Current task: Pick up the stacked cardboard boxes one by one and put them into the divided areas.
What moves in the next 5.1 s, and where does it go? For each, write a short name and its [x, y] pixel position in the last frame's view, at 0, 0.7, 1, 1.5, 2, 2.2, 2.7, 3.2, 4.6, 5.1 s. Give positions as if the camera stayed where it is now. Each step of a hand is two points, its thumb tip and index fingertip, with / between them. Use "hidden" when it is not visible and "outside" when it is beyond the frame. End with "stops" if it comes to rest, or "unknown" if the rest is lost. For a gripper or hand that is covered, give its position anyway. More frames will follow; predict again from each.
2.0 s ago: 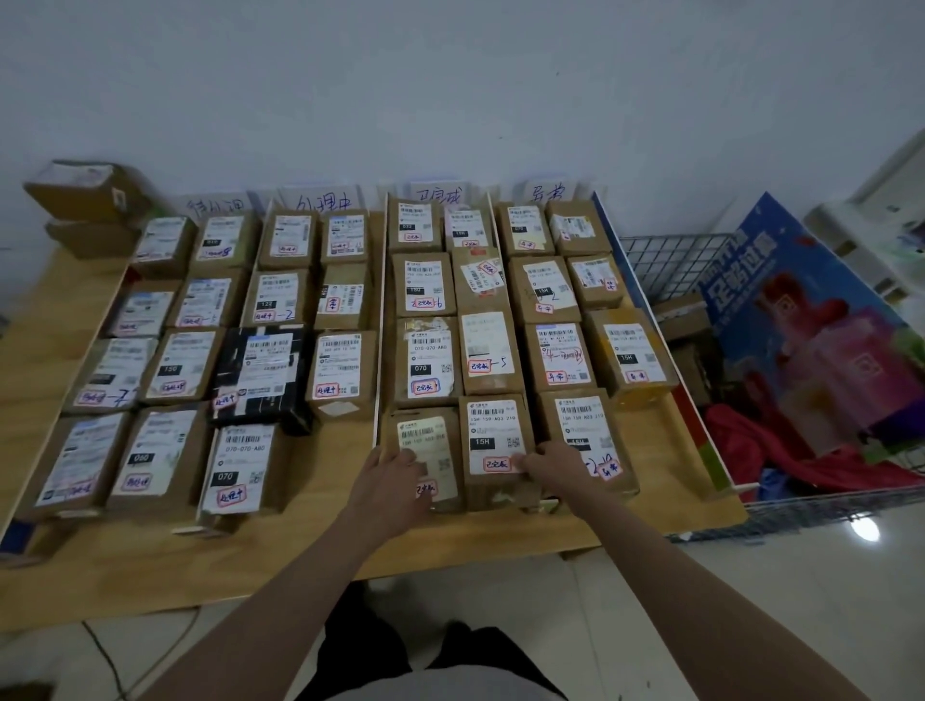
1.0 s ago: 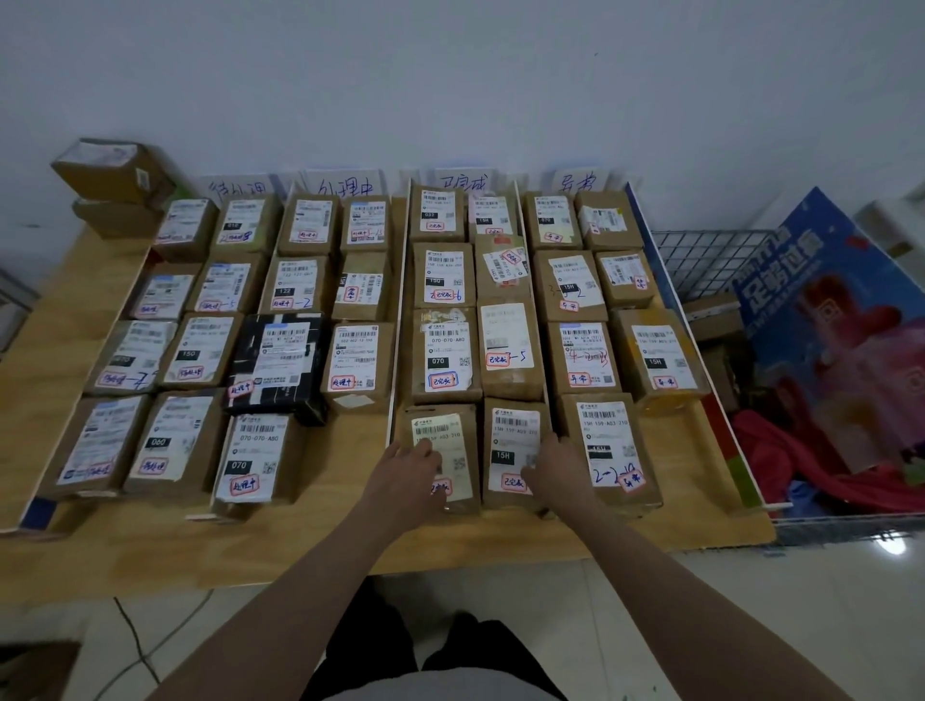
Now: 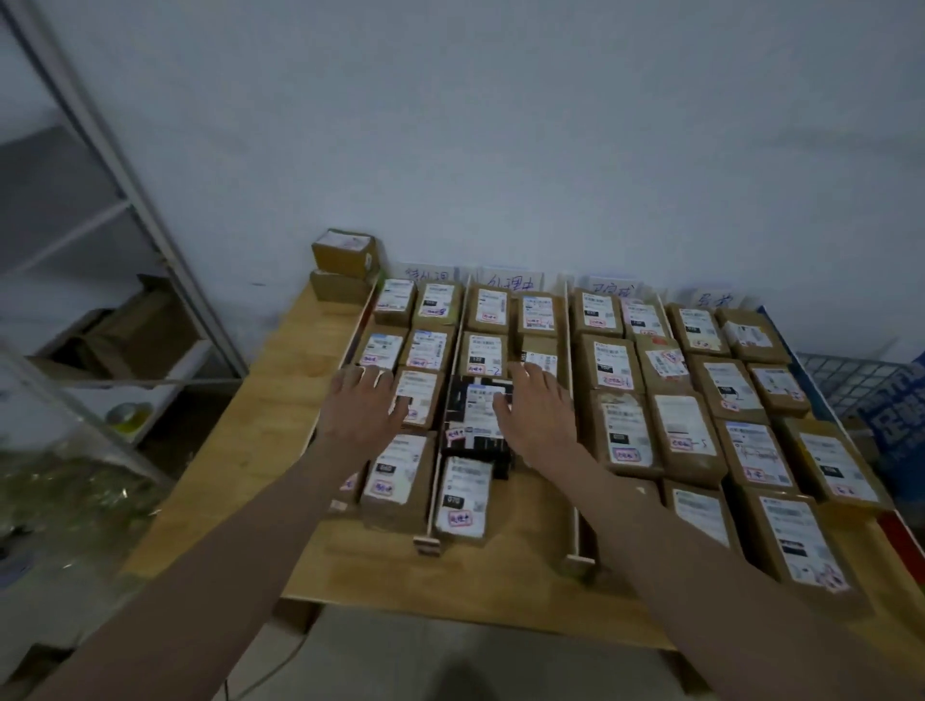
small brown cardboard box with white label: [345, 252] [345, 252] [345, 252] [345, 252] [345, 252] [345, 248] [331, 264] [325, 271] [529, 398] [540, 485]
left hand: [402, 396]/[387, 375] [272, 355]/[264, 338] [264, 320]/[255, 306] [281, 271]/[276, 263] [307, 247]/[303, 249] [319, 250]/[311, 246] [306, 241]/[307, 241] [290, 244]/[298, 243] [439, 411]/[431, 401] [466, 494]/[456, 474]
right hand: [498, 390]/[511, 362] [350, 350]/[371, 328] [339, 320]/[355, 307] [340, 272]/[358, 263] [343, 252]/[355, 248] [349, 254]/[361, 250] [330, 256]/[338, 269] [321, 266]/[334, 277] [537, 406]/[547, 421] [557, 499]/[566, 513]

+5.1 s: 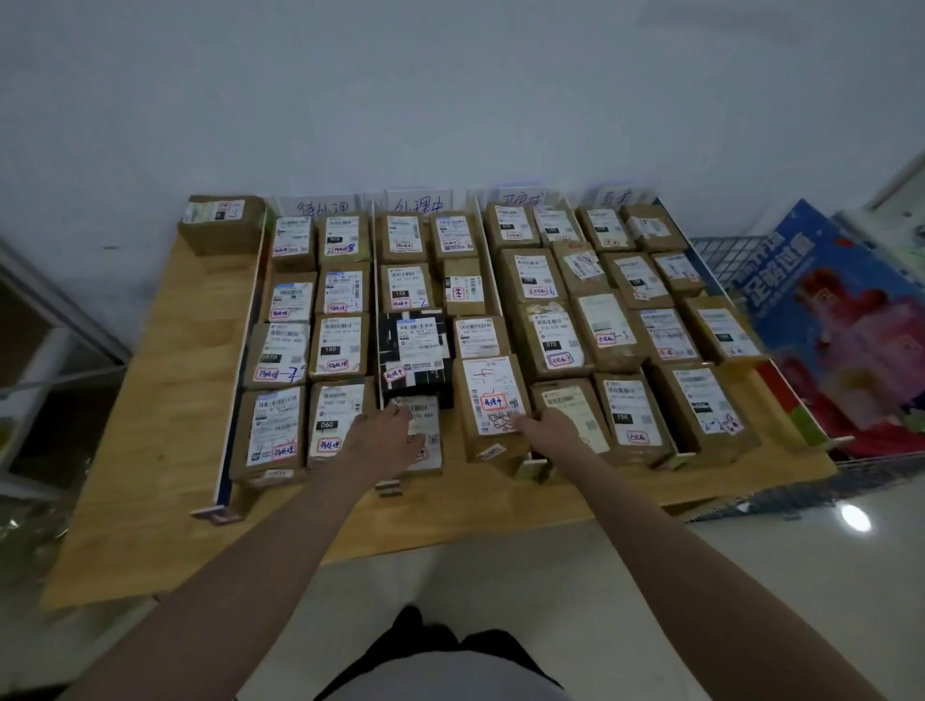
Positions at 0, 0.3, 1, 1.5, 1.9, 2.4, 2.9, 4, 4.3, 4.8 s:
cardboard box marked 4-1-3: [221, 223] [221, 223] [221, 223] [221, 223] [221, 223] [221, 223] [221, 223] [219, 215] [206, 232] [204, 255]
left hand: [422, 431]/[407, 414] [428, 434]/[415, 419] [431, 438]/[420, 428] [429, 439]/[419, 428] [385, 369]/[375, 363] [231, 371]/[217, 362] [139, 327]/[133, 314] [193, 224]/[188, 218] [184, 228]/[175, 212] [188, 252]/[181, 258]
right hand: [511, 414]/[520, 425] [513, 424]/[519, 435] [498, 422]/[519, 416] [504, 432]/[518, 419] [473, 355]/[484, 334] [342, 346]/[350, 323] [224, 307]/[240, 286] [231, 233]/[235, 204] [205, 244]/[202, 233] [211, 257]/[220, 251]

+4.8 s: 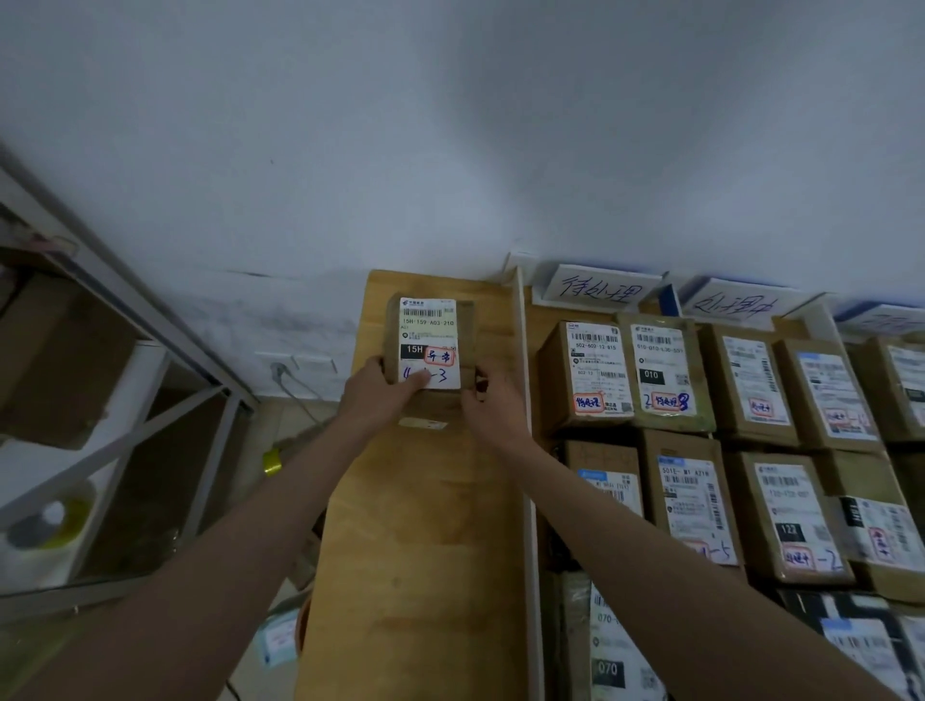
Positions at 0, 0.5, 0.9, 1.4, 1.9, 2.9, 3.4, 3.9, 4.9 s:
cardboard box marked 4-1-3: [429, 356] [409, 429] [482, 540] outside outside outside outside outside outside
left hand: [428, 370]/[398, 361] [406, 455]/[374, 444] [499, 604]/[422, 542] outside outside outside outside outside outside
right hand: [463, 386]/[467, 366] [528, 452]/[537, 406] [685, 608]/[690, 550] outside outside outside outside outside outside

